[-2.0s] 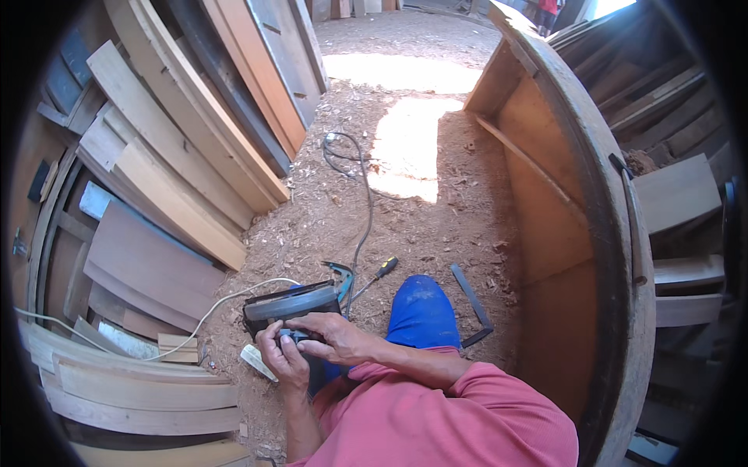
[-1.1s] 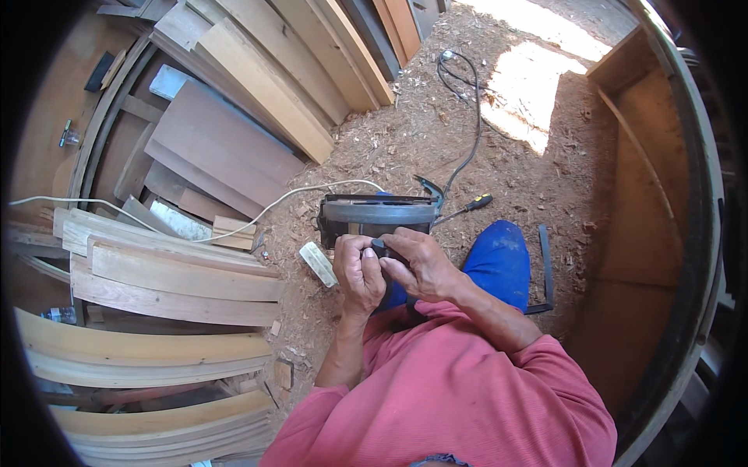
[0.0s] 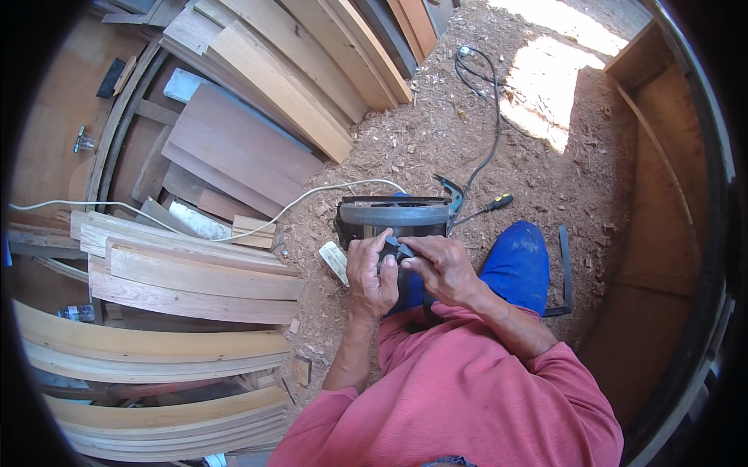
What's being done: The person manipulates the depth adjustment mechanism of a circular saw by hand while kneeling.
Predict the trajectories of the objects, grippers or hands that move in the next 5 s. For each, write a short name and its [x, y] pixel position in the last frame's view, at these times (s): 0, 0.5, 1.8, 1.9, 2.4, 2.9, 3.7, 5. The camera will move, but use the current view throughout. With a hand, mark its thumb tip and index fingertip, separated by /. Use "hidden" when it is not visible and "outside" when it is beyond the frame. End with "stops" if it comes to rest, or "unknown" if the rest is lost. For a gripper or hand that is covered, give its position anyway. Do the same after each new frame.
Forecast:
left hand: [392, 253]/[385, 233] [402, 275]/[388, 232] [385, 264]/[380, 246] [383, 262]/[379, 248] [382, 259]/[379, 255] [388, 257]/[384, 256] [385, 262]/[382, 255] [377, 267]/[373, 261]
right hand: [405, 265]/[402, 239] [403, 276]/[388, 222] [394, 277]/[385, 242] [394, 276]/[389, 242] [393, 280]/[388, 247] [394, 281]/[390, 253] [390, 284]/[387, 251] [384, 288]/[380, 244]

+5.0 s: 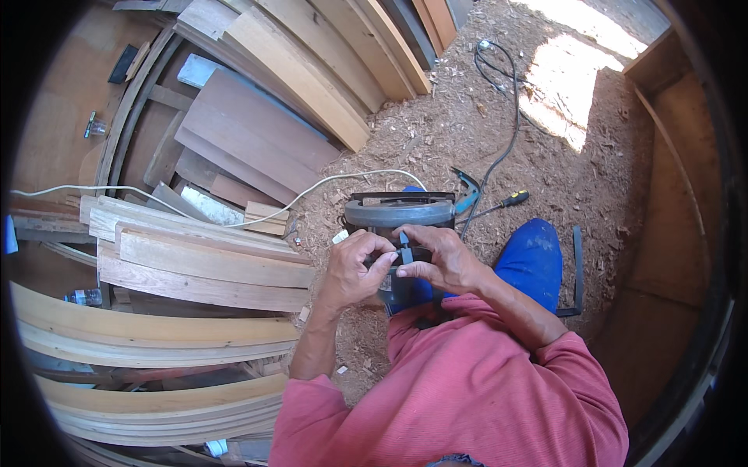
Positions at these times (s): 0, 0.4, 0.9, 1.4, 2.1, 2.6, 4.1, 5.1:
small black plastic switch part: [404, 249] [406, 247] [403, 252] [405, 249] [401, 250] [403, 251] [416, 270] [410, 263]
left hand: [392, 257]/[388, 251] [392, 253]/[387, 251] [391, 258]/[382, 256] [376, 243]/[377, 230] [377, 252]/[386, 237] [376, 253]/[382, 235] [411, 278]/[406, 264] [406, 269]/[399, 255]
right hand: [399, 279]/[396, 235] [399, 275]/[400, 236] [398, 279]/[397, 239] [399, 275]/[401, 237] [400, 274]/[392, 230] [404, 275]/[396, 239] [420, 284]/[414, 261] [412, 283]/[414, 256]

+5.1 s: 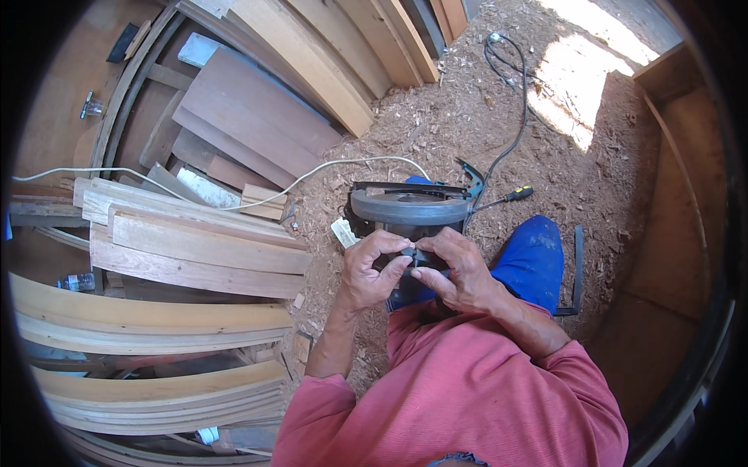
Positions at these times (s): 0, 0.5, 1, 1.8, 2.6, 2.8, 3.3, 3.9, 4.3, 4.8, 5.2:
left hand: [409, 260]/[403, 246] [406, 251]/[407, 234] [395, 247]/[398, 238] [392, 247]/[394, 237] [394, 248]/[397, 240] [394, 249]/[397, 241] [403, 253]/[395, 239] [407, 258]/[409, 232] [406, 257]/[410, 235] [405, 255]/[408, 229] [406, 249]/[413, 228]
right hand: [416, 276]/[418, 247] [420, 269]/[419, 241] [420, 272]/[399, 227] [412, 271]/[406, 226] [411, 273]/[409, 234] [412, 272]/[409, 234] [414, 267]/[408, 228] [416, 264]/[414, 241] [419, 263]/[414, 240] [416, 261]/[411, 236] [413, 268]/[414, 240]

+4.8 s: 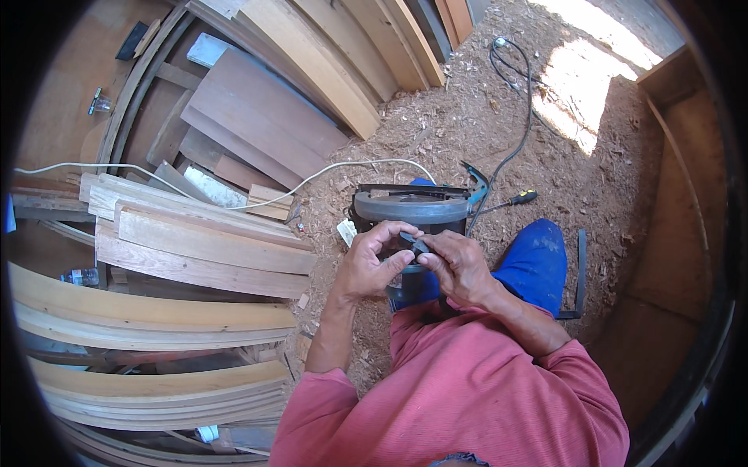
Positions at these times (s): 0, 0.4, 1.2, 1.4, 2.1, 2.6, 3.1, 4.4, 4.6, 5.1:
small black plastic switch part: [415, 244] [420, 247] [427, 249] [427, 248] [430, 242] [433, 234] [424, 242] stops
left hand: [410, 255]/[413, 230] [411, 249]/[419, 228] [423, 250]/[429, 233] [422, 248]/[429, 232] [419, 239]/[419, 222] [415, 243]/[420, 218] [411, 242]/[411, 228] [399, 250]/[403, 244] stops
right hand: [421, 261]/[417, 237] [417, 267]/[419, 240] [429, 267]/[434, 250] [429, 267]/[434, 248] [435, 257]/[433, 242] [441, 246]/[432, 244] [431, 266]/[417, 219] [420, 270]/[411, 230] [415, 268]/[417, 235] [420, 267]/[414, 226]

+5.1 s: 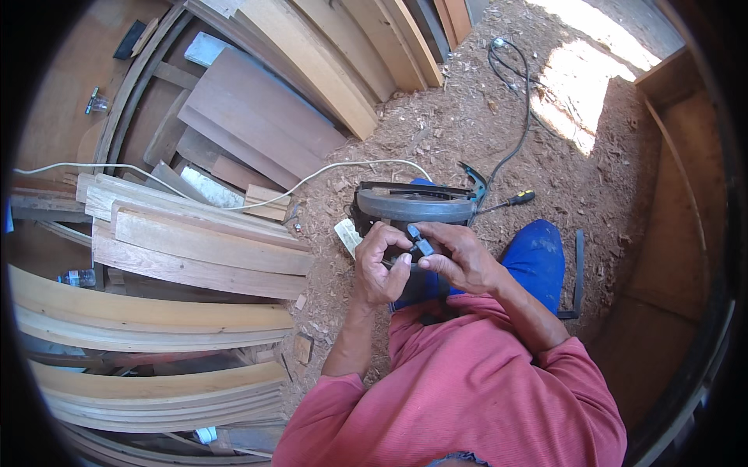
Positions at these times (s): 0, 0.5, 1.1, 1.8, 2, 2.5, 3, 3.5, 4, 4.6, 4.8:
left hand: [403, 251]/[403, 247] [408, 245]/[401, 246] [410, 246]/[404, 243] [412, 243]/[404, 236] stops
right hand: [419, 268]/[412, 227] [420, 257]/[426, 242] [424, 251]/[428, 237] [431, 254]/[440, 248] [428, 246]/[436, 245] [435, 245]/[441, 243] [438, 245]/[440, 219] [430, 246]/[439, 236] stops

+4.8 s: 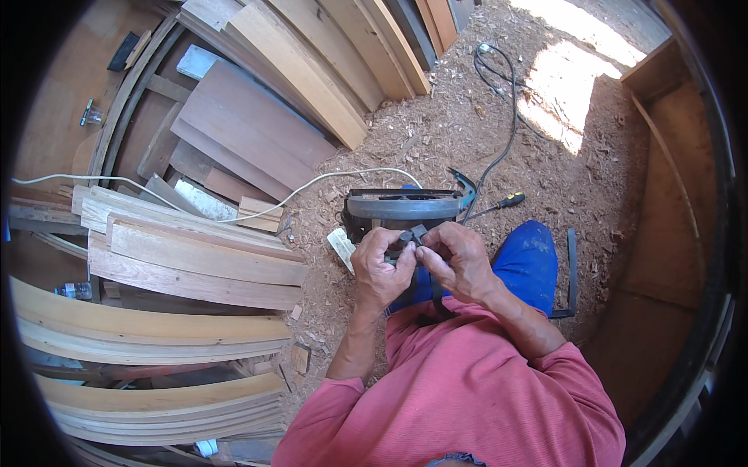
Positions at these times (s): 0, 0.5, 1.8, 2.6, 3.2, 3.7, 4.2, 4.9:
small black plastic switch part: [413, 235] [413, 235] [409, 238] [411, 240] [405, 242] [402, 247] [405, 240] [408, 239]
left hand: [409, 246]/[400, 239] [412, 246]/[401, 240] [420, 249]/[400, 229] [409, 249]/[400, 238] [407, 252]/[399, 231] [413, 260]/[401, 238] [406, 253]/[396, 226] [403, 247]/[400, 230]
right hand: [424, 251]/[429, 245] [424, 250]/[430, 244] [427, 248]/[426, 233] [421, 254]/[427, 250] [416, 256]/[410, 236] [417, 258]/[410, 239] [414, 252]/[412, 239] [414, 252]/[415, 235]

